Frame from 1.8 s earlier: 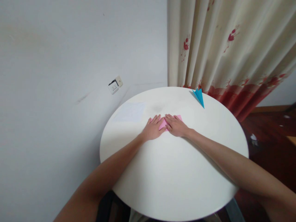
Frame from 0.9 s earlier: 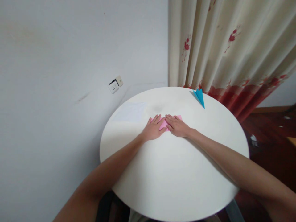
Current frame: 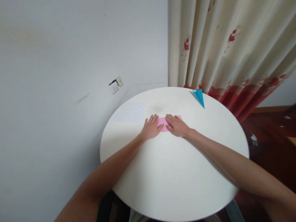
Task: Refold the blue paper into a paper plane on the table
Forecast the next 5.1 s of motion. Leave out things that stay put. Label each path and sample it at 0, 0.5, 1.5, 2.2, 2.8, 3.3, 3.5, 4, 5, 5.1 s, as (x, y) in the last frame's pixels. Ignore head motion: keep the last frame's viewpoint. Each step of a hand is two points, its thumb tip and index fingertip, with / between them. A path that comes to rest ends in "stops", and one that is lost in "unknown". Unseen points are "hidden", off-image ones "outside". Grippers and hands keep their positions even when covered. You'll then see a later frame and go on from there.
left hand: (163, 124)/(160, 117) (166, 127)/(166, 118) (167, 128)/(166, 118) (161, 124)/(154, 117) (166, 128)/(166, 120) (167, 129)/(168, 121) (167, 129)/(167, 119) stops

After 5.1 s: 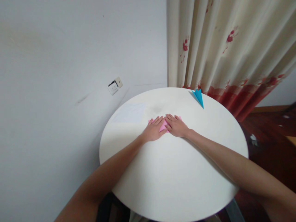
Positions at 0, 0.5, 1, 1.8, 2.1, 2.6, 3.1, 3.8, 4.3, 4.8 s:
left hand: (167, 129)/(166, 119) (167, 129)/(165, 119) (167, 129)/(165, 119) (163, 126)/(160, 118) (156, 122)/(155, 116) (166, 128)/(166, 119) (167, 130)/(167, 120) (168, 129)/(164, 118) (168, 130)/(165, 119) (165, 127)/(163, 118)

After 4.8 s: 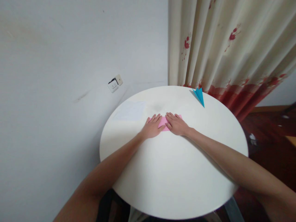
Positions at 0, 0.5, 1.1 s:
left hand: (165, 125)/(162, 117) (166, 127)/(168, 120) (167, 128)/(169, 120)
right hand: (166, 123)/(165, 116) (166, 123)/(165, 116) (172, 119)/(171, 117)

